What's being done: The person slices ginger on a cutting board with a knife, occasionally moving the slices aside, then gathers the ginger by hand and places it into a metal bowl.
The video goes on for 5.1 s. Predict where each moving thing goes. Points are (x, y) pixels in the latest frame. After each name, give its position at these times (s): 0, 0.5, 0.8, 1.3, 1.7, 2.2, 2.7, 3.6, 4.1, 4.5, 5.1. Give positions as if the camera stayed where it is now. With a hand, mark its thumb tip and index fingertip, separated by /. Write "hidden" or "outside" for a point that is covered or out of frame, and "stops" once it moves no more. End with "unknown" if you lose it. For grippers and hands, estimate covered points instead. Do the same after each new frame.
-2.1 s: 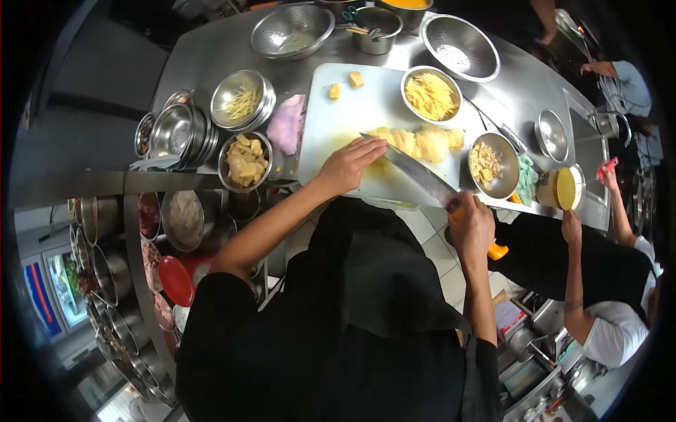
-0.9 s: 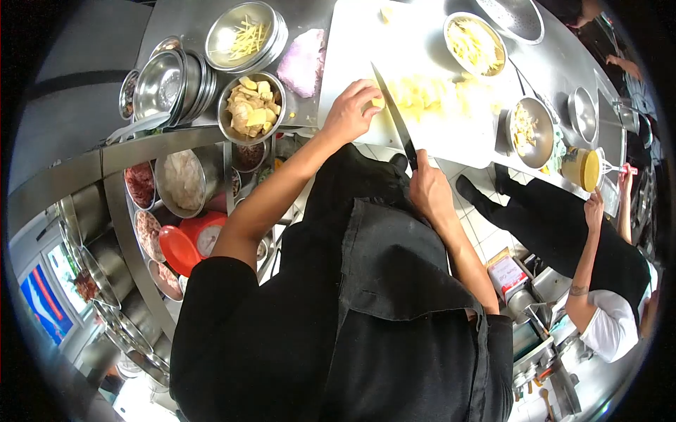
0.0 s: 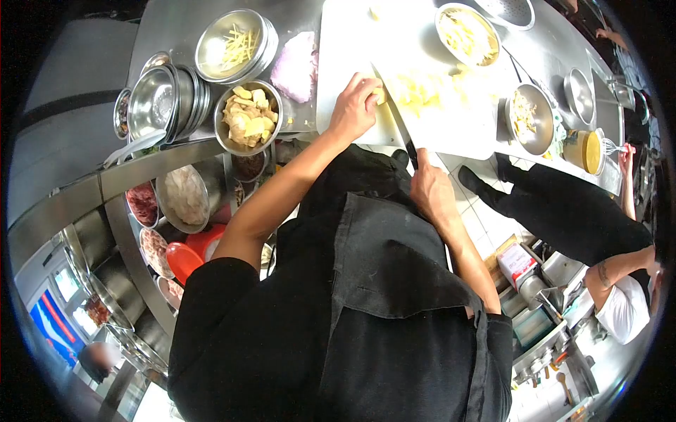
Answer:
large knife with orange handle: (400, 124) (406, 129) (393, 107) (388, 95) (390, 97) (391, 97) (388, 95) (380, 82) (374, 77) (385, 93) (378, 85)
right hand: (420, 174)/(421, 157) (428, 181)/(431, 168) (414, 158)/(415, 143) (410, 146)/(412, 134) (408, 143)/(411, 133) (411, 146)/(412, 128) (409, 141)/(411, 129) (401, 128)/(402, 115) (395, 117)/(397, 105) (407, 139)/(410, 126) (398, 127)/(398, 109)

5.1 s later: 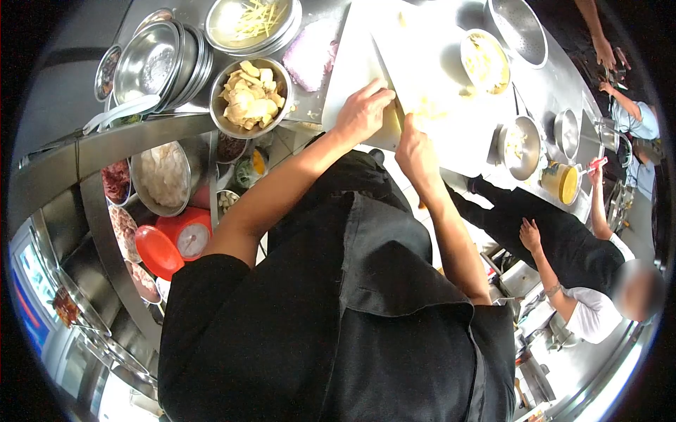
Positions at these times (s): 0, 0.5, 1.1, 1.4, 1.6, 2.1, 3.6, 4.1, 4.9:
right hand: (405, 136)/(408, 118) (404, 138)/(410, 121) (410, 149)/(414, 133) (409, 140)/(413, 128) (413, 149)/(416, 136) (410, 149)/(414, 133) (403, 142)/(406, 128) (399, 134)/(402, 122) (401, 140)/(405, 124)

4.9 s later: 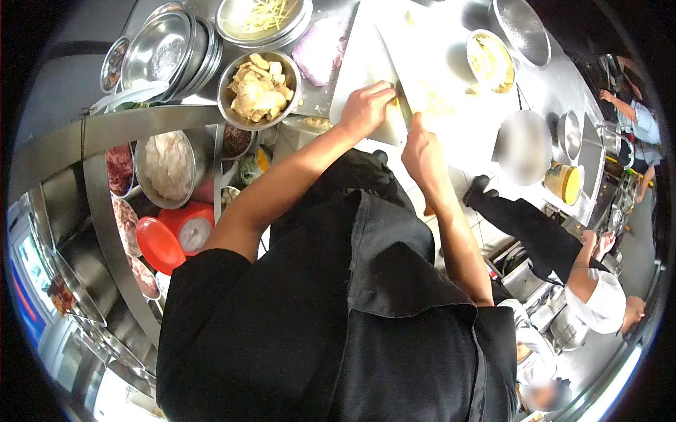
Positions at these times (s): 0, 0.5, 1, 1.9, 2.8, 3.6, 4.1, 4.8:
large knife with orange handle: (401, 91) (401, 92) (400, 90) (400, 92) (417, 109) (476, 129) (411, 144) (418, 135)
peeled ginger chunk: (393, 101) (393, 102) (393, 101) (394, 103) (420, 113) hidden hidden hidden
peeled ginger chunk: (411, 17) (411, 17) (411, 17) (411, 17) (411, 17) (411, 17) (415, 9) (378, 88)
left hand: (386, 99)/(394, 96) (386, 98)/(394, 95) (386, 98)/(393, 95) (389, 96)/(394, 94) (400, 109)/(421, 99) (398, 77)/(411, 72) (411, 19)/(416, 7) (405, 64)/(413, 60)
right hand: (409, 135)/(412, 120) (409, 137)/(414, 125) (411, 135)/(415, 124) (415, 138)/(416, 128) (435, 150)/(439, 137) (487, 182)/(492, 175) (426, 186)/(431, 179) (433, 179)/(437, 172)

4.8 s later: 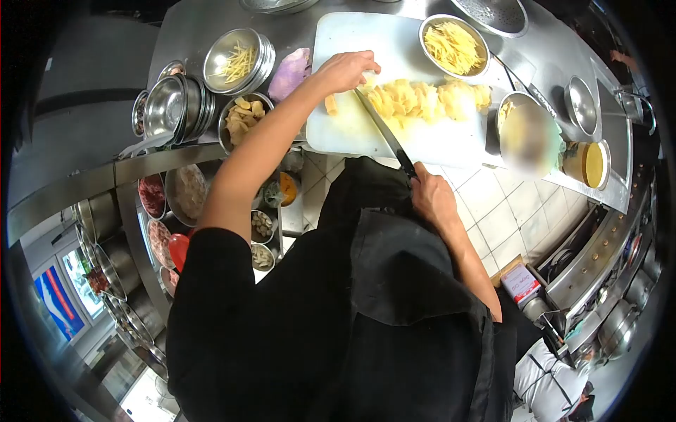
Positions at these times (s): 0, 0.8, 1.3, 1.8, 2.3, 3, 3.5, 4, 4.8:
large knife with orange handle: (390, 139) (425, 147) (439, 143) (460, 141) (476, 146) (476, 145) (397, 146) (382, 135) (384, 137)
peeled ginger chunk: (331, 104) (331, 104) (331, 104) (331, 104) (331, 104) (322, 107) (317, 108) (335, 111) (341, 120)
left hand: (363, 75)/(370, 69) (363, 118)/(358, 107) (362, 107)/(361, 102) (378, 131)/(377, 127) (367, 114)/(365, 112) (362, 107)/(363, 106) (322, 118)/(320, 98) (341, 122)/(342, 102) (342, 129)/(342, 108)
right hand: (413, 182)/(417, 173) (447, 203)/(452, 202) (454, 198)/(459, 196) (475, 196)/(479, 195) (490, 202)/(493, 201) (487, 203)/(492, 204) (426, 191)/(432, 185) (405, 179)/(408, 167) (411, 179)/(412, 164)

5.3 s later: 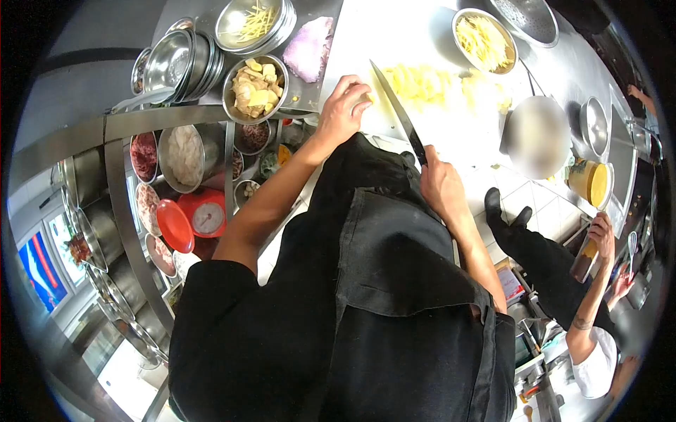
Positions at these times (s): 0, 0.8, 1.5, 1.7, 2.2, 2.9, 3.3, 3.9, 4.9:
large knife with orange handle: (405, 120) (410, 126) (395, 102) (398, 102) (392, 95) (391, 94) (391, 93) (387, 88) (379, 78)
left hand: (370, 105)/(371, 90) (377, 91)/(383, 83) (376, 94)/(381, 86) stops
right hand: (426, 167)/(428, 152) (432, 181)/(433, 168) (416, 153)/(415, 136) (420, 154)/(419, 139) (416, 147)/(415, 132) (413, 144)/(412, 129) (414, 141)/(415, 130) (410, 135)/(412, 124) (402, 120)/(401, 107)

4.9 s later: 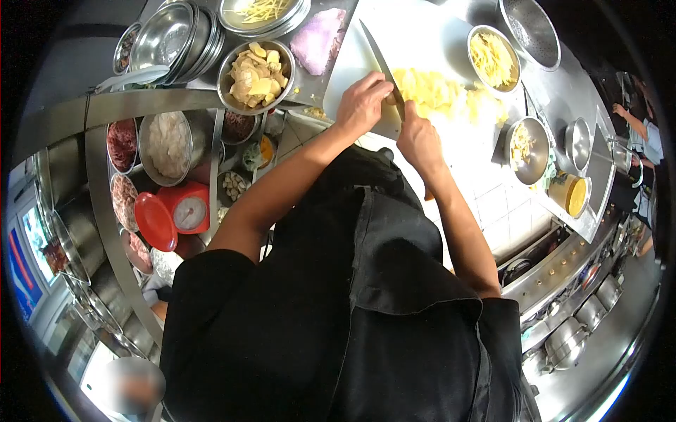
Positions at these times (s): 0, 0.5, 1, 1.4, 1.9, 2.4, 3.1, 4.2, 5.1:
large knife with orange handle: (391, 81) (392, 83) (390, 83) (391, 85) (396, 91) (389, 82) (388, 81) (397, 95) (388, 84)
right hand: (409, 125)/(409, 113) (408, 134)/(410, 121) (408, 134)/(409, 117) (407, 135)/(407, 121) (415, 143)/(416, 130) (405, 128)/(405, 114) (404, 127)/(404, 114) (414, 146)/(415, 135) (404, 132)/(404, 117)

